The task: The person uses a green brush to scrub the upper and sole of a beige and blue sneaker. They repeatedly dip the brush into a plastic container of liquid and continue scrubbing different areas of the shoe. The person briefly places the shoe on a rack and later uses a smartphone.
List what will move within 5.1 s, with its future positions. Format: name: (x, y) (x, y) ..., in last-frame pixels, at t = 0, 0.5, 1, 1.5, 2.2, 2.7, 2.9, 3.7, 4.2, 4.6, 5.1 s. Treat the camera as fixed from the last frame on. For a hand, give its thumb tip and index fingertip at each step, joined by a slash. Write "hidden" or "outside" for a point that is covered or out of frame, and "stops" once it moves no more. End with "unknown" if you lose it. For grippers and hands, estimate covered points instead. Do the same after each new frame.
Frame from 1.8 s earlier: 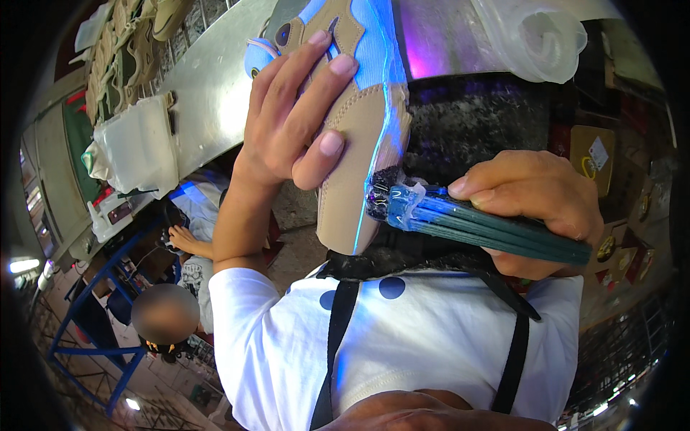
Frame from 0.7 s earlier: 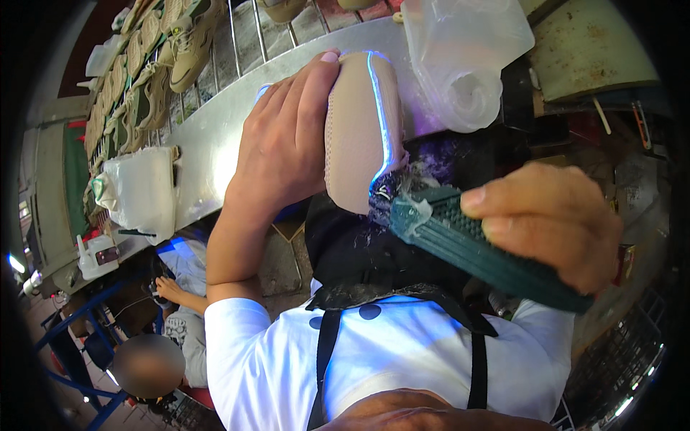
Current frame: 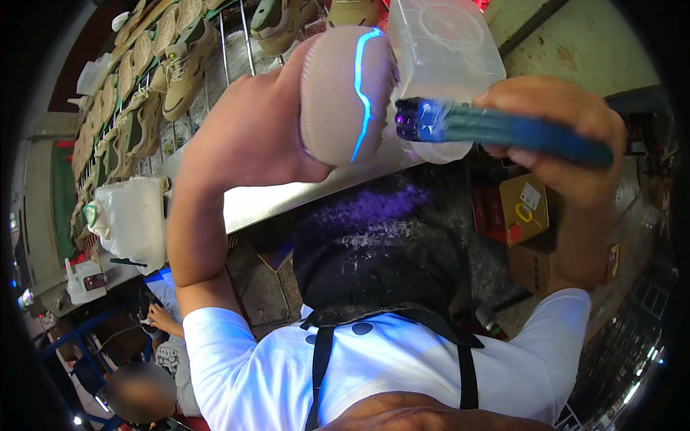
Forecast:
green brush: (498, 127) (383, 180) (407, 101) (399, 128) (375, 141) (361, 161) (371, 168) (386, 121) (472, 139) (467, 142) (413, 162)
beige and blue sneaker: (345, 97) (288, 98) (303, 111) (295, 134) (285, 144) (283, 147) (282, 142) (279, 140) (226, 134) (225, 143) (307, 181)
left hand: (332, 152)/(347, 63) (289, 178)/(307, 90) (288, 175)/(309, 107) (291, 178)/(325, 72) (292, 143)/(311, 51) (296, 151)/(297, 53) (284, 150)/(274, 53) (287, 163)/(263, 62) (264, 205)/(228, 154) (258, 210)/(219, 159) (269, 189)/(266, 104)
right hand: (525, 169)/(507, 99) (407, 177)/(385, 152) (447, 108)/(401, 67) (406, 141)/(395, 128) (386, 155)/(368, 140) (369, 172)/(350, 154) (374, 177)/(361, 155) (390, 135)/(378, 109) (474, 139)/(476, 127) (469, 142)/(466, 128) (453, 140)/(432, 143)

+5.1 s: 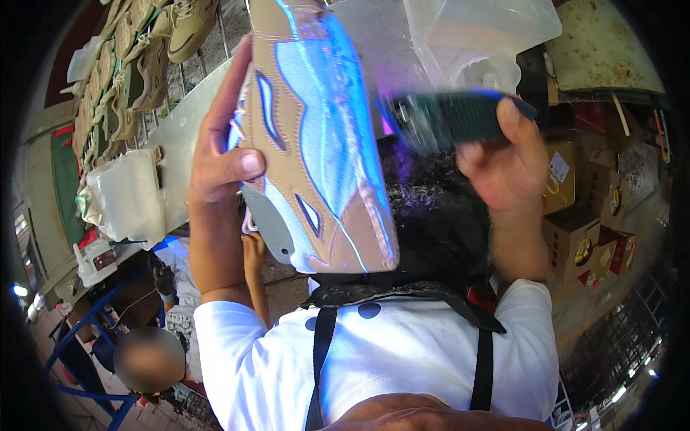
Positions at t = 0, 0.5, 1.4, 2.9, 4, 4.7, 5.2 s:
green brush: (453, 119) (473, 198) (425, 210) (450, 181) (423, 79) (435, 168) (311, 291)
beige and blue sneaker: (313, 140) (314, 157) (297, 164) (273, 148) (254, 177) (274, 185) (246, 205)
left hand: (259, 157)/(256, 49) (270, 185)/(267, 58) (270, 189)/(250, 58) (202, 116)/(228, 69) (237, 202)/(293, 213) (278, 204)/(328, 223) (215, 209)/(244, 167)
right hand: (505, 97)/(479, 97) (512, 234)/(481, 177) (441, 230)/(423, 190) (493, 208)/(461, 167) unknown

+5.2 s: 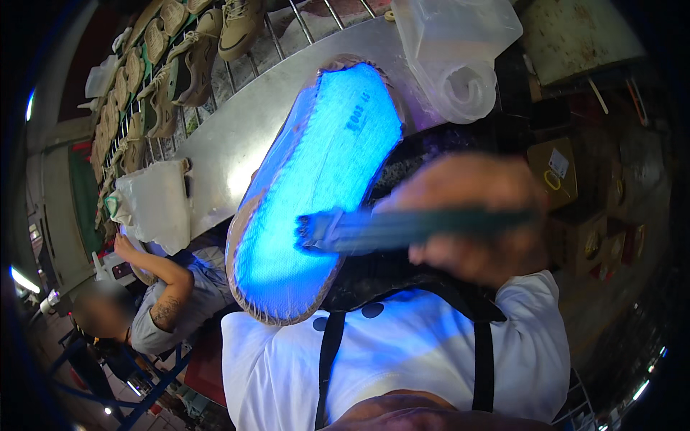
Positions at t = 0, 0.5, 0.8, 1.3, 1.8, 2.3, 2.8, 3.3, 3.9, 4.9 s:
green brush: (415, 228) (511, 32) outside outside outside outside outside outside outside (478, 91)
beige and blue sneaker: (313, 189) (223, 133) (224, 79) outside outside outside stops
beige and blue sneaker: hidden hidden hidden hidden hidden (164, 92) (164, 92) (174, 74) (224, 53) (331, 39)
left hand: (291, 185)/(318, 151) (249, 106)/(230, 66) (246, 52)/(235, 13) outside outside (340, 83)/(338, 87) (163, 78)/(150, 91) (177, 90)/(164, 102) (207, 97)/(186, 82) (294, 88)/outside
right hand: (438, 174)/(421, 148) (551, 41)/(526, 31) outside outside outside outside outside outside outside (474, 97)/(468, 81)

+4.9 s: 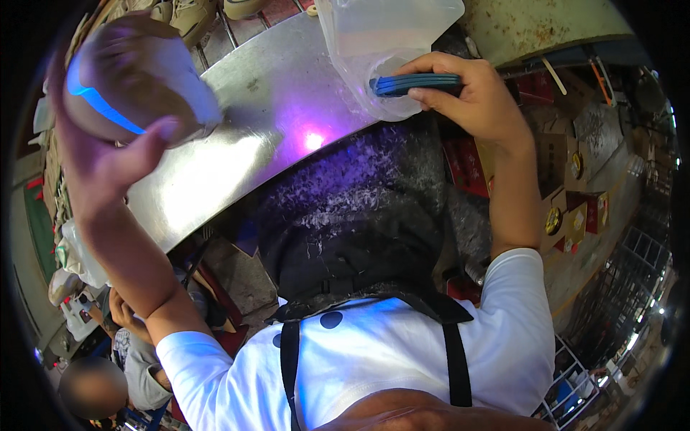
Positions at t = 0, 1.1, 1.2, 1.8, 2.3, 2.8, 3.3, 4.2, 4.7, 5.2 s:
green brush: (418, 84) (439, 111) (396, 160) (319, 255) (311, 212) (302, 143) (293, 114) (303, 166) (315, 197) (324, 247)
beige and blue sneaker: (140, 84) (215, 196) (232, 193) (242, 197) (240, 197) (237, 195) (238, 193) (237, 196) (234, 195) (241, 200)
left hand: (185, 119)/(130, 10) (234, 203)/(185, 187) (246, 215)/(199, 214) (266, 221)/(217, 252) (263, 229)/(211, 252) (264, 233)/(216, 254) (258, 234)/(223, 253) (260, 227)/(218, 247) (244, 231)/(229, 244) (241, 230)/(228, 232)
right hand: (413, 92)/(405, 73) (458, 110)/(447, 103) (420, 137)/(402, 130) (336, 251)/(308, 224) (325, 226)/(311, 194) (299, 158)/(298, 141) (283, 128)/(282, 106) (310, 178)/(297, 160) (321, 204)/(306, 187) (336, 258)/(315, 228)

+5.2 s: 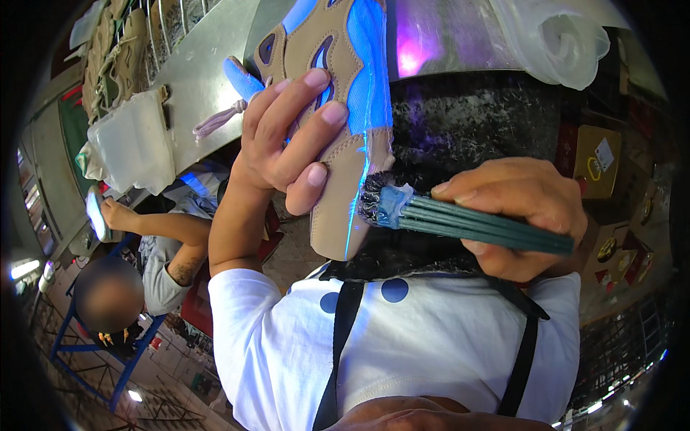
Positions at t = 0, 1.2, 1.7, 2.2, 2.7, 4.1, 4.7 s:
green brush: (464, 220) (512, 338) hidden hidden hidden outside (460, 10)
beige and blue sneaker: (334, 108) (388, 121) (462, 33) outside outside outside outside
left hand: (332, 150)/(321, 154) (378, 86)/outside unknown
right hand: (467, 234)/(467, 192) (503, 373)/(546, 323) unknown

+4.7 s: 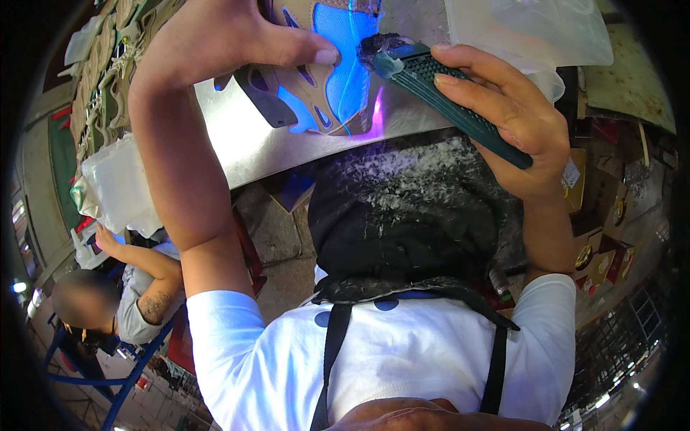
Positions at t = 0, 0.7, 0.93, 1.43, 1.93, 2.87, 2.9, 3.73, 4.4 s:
green brush: (447, 95) (459, 84) (460, 67) (571, 126) (544, 107) (505, 255) (516, 234) (490, 245) (508, 252)
beige and blue sneaker: (318, 65) (317, 59) (313, 58) (221, 52) (216, 83) (336, 148) (335, 149) (344, 155) (339, 162)
left hand: (345, 52)/outside (317, 73)/outside (332, 77)/outside (286, 149)/(238, 82) (264, 158)/(217, 103) (288, 170)/(287, 40) (288, 172)/(288, 40) (299, 161)/(276, 33) (276, 144)/(277, 43)
right hand: (459, 113)/(445, 78) (463, 105)/(453, 66) (475, 90)/(454, 36) (576, 124)/(574, 105) (551, 111)/(542, 96) (530, 267)/(533, 224) (538, 248)/(536, 194) (492, 264)/(497, 223) (509, 282)/(509, 228)

